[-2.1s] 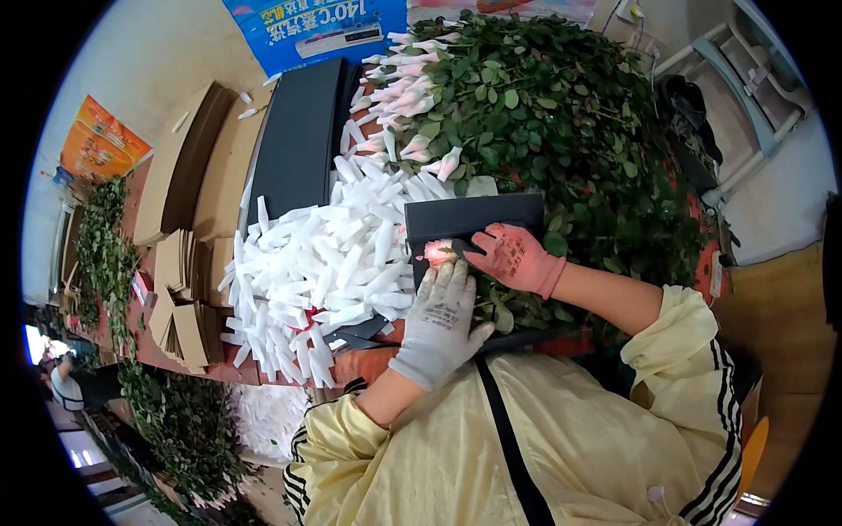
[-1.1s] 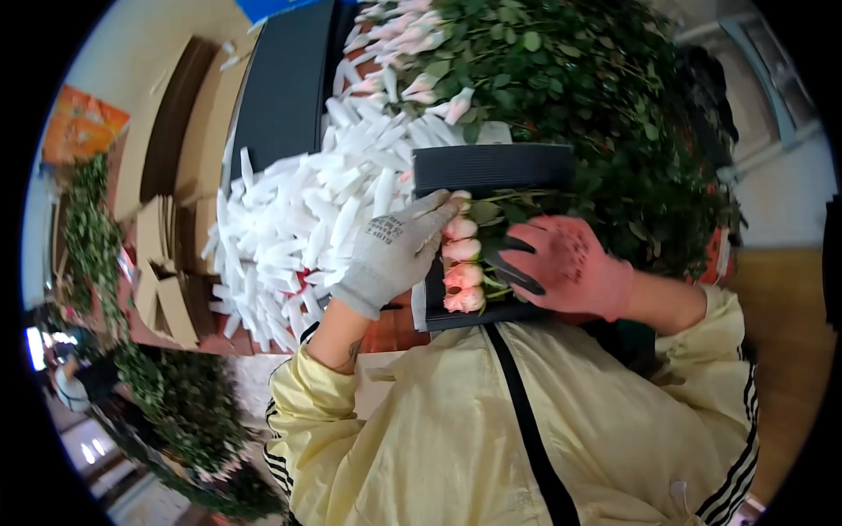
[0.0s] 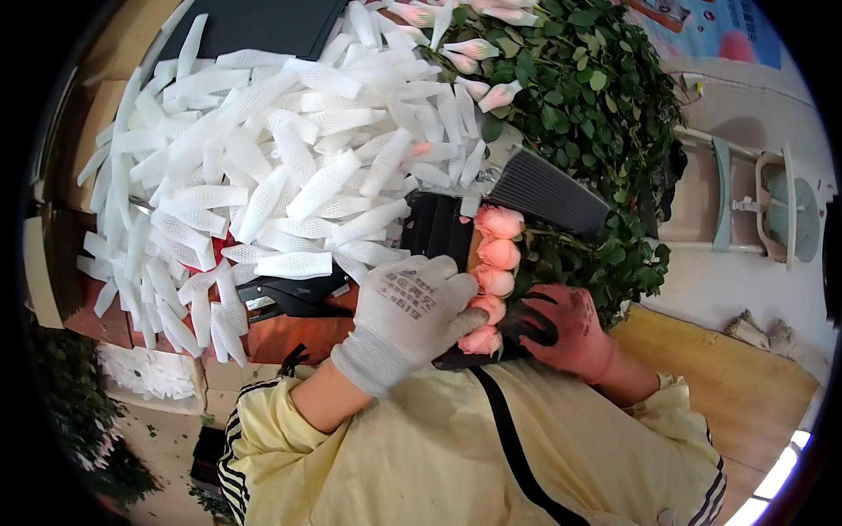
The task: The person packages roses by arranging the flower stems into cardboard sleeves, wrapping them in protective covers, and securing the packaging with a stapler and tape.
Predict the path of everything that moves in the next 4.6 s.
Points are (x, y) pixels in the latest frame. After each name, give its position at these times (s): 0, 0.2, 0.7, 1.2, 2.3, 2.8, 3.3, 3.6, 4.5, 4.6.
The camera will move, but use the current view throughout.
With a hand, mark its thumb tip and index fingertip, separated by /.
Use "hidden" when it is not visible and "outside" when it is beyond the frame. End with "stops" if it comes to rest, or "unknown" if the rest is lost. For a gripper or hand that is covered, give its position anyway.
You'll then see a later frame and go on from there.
bunch of pink roses: (495, 279) (491, 281) (486, 280) (495, 279) (501, 235) (501, 291) stops
small brown cardboard piece: hidden hidden hidden hidden hidden hidden hidden (101, 267) (529, 296) (529, 296)
left hand: (476, 313)/(457, 299) (478, 316)/(459, 300) (492, 375)/(508, 345) (508, 367)/(520, 331) (523, 342)/(530, 274) (358, 289)/(338, 233) unknown
right hand: (524, 342)/(523, 302) (519, 354)/(516, 322) (522, 349)/(522, 318) (530, 325)/(537, 302) (532, 254)/(536, 236) (573, 287)/(594, 245) (590, 319)/(615, 286) (589, 376)/(596, 326) (582, 255)/(600, 217) (581, 214)/(591, 171)

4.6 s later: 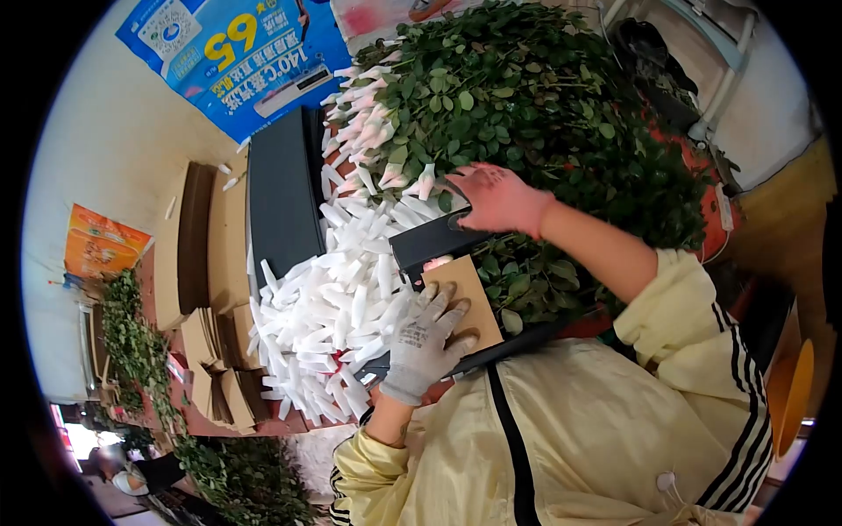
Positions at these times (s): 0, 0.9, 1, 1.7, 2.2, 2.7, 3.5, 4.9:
black corrugated wrapping sleeve with clear film: (441, 239) (501, 313) (502, 316) (493, 298) (473, 311) (479, 308) (478, 309) (459, 302)
small brown cardboard piece: (464, 302) (481, 322) (483, 325) hidden hidden hidden hidden hidden
black stapler: (372, 368) (372, 368) (372, 368) (372, 368) hidden hidden hidden (380, 392)
right hand: (463, 228)/(453, 196) (553, 376)/(544, 358) (556, 352)/(534, 340) (611, 295)/(612, 269) (495, 296)/(486, 267) (489, 276)/(489, 258) (486, 292)/(475, 262) (453, 315)/(450, 289)

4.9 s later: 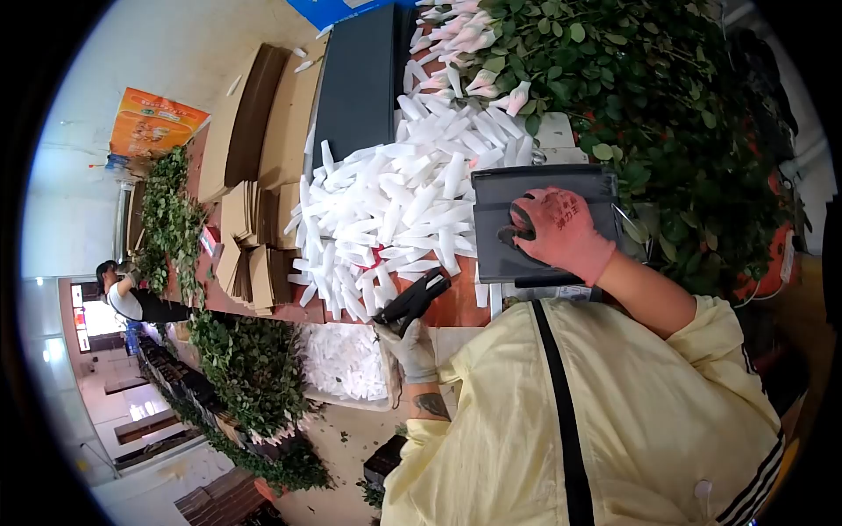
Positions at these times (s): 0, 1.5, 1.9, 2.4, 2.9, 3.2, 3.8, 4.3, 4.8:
black corrugated wrapping sleeve with clear film: (526, 226) (539, 228) (536, 226) (538, 225) (542, 224) (538, 226) (504, 228) (540, 226) (538, 226)
black stapler: (412, 300) (448, 294) (426, 263) (459, 237) (469, 231) (416, 256) (357, 261) (392, 180) (373, 197)
left hand: (418, 319)/(380, 306) (433, 301)/(439, 272) (431, 298)/(416, 259) (454, 258)/(460, 234) (460, 266)/(454, 235) (423, 291)/(433, 271) (376, 264)/(354, 232) (434, 182)/(411, 155) (406, 199)/(381, 176)
right hand: (517, 238)/(522, 209) (520, 233)/(526, 190) (515, 223)/(522, 189) (513, 220)/(523, 193) (520, 218)/(523, 183) (511, 242)/(503, 204) (510, 272)/(484, 215) (552, 220)/(533, 182) (549, 217)/(533, 178)

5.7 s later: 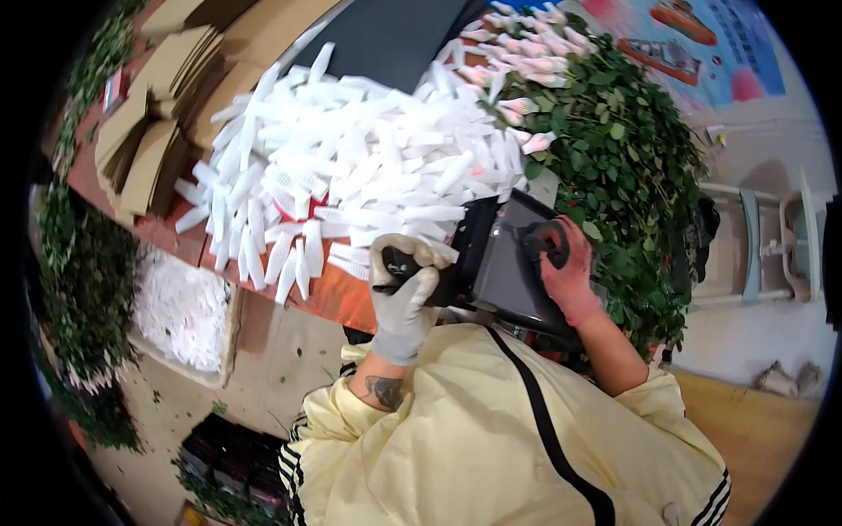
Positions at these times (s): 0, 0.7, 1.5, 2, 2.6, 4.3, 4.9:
black corrugated wrapping sleeve with clear film: (516, 263) (600, 273) (560, 281) (560, 280) (558, 279) hidden (603, 316)
black stapler: (421, 276) (621, 310) (633, 312) (622, 300) (618, 300) hidden hidden
left hand: (436, 279)/(410, 240) (610, 377)/(630, 373) (576, 267)/(566, 258) stops
right hand: (537, 254)/(554, 219) (615, 345)/(613, 331) (638, 341)/(631, 304) (626, 330)/(612, 303) (626, 326)/(616, 301) unknown

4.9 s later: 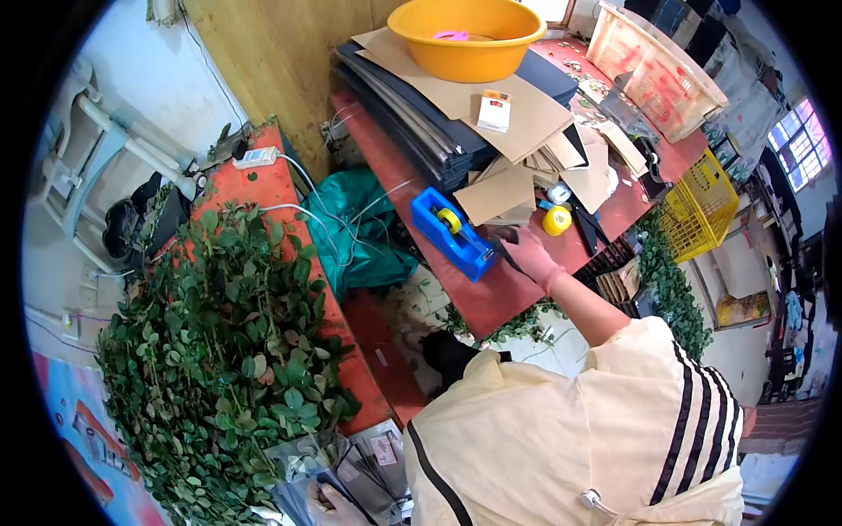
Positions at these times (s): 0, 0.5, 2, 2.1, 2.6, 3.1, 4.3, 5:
black corrugated wrapping sleeve with clear film: (305, 484) (317, 494) outside (324, 519) (324, 507) stops
left hand: (326, 485)/(316, 487) (325, 492)/(312, 488) (342, 521)/outside (336, 519)/(309, 525) (429, 414)/(408, 388) (493, 289)/(497, 288) (501, 291)/(498, 296) (390, 372)/(396, 369)
right hand: (495, 239)/(495, 227) (499, 256)/(501, 251) outside outside (496, 249)/(495, 231) (502, 254)/(498, 250) (573, 338)/(564, 321) (537, 341)/(520, 331)

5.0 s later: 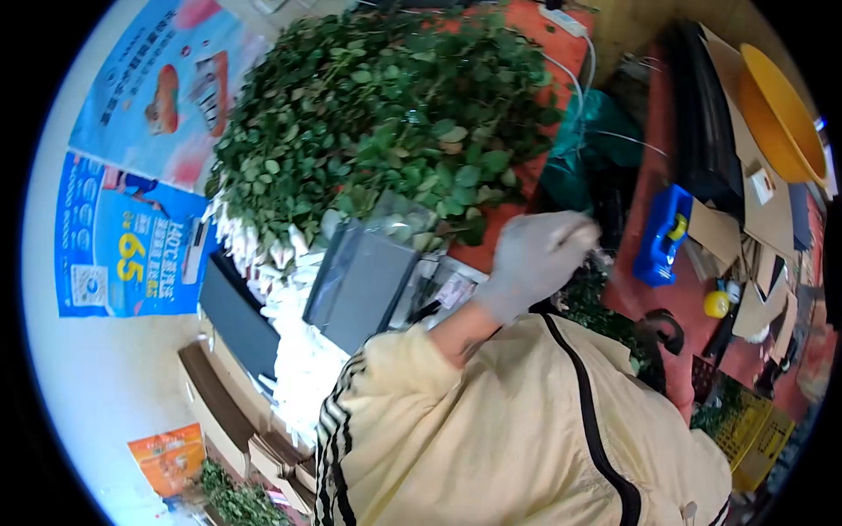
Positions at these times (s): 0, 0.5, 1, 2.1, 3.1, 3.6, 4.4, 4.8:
black corrugated wrapping sleeve with clear film: (363, 281) (356, 288) (360, 287) (349, 278) (357, 278) (386, 255) stops
left hand: (584, 230)/(579, 237) (330, 212)/(338, 215) (350, 213)/(355, 216) (346, 337)/(346, 318) (417, 248)/(411, 250) (416, 261)/(407, 248) (634, 301)/(633, 301) (653, 282)/(649, 293)
right hand: (643, 348)/(642, 328) (414, 270)/(410, 263) (412, 260)/(417, 254) (414, 234)/(411, 238) (446, 250)/(447, 240) (478, 277)/(485, 268) (664, 298)/(672, 292) (611, 387)/(617, 377)

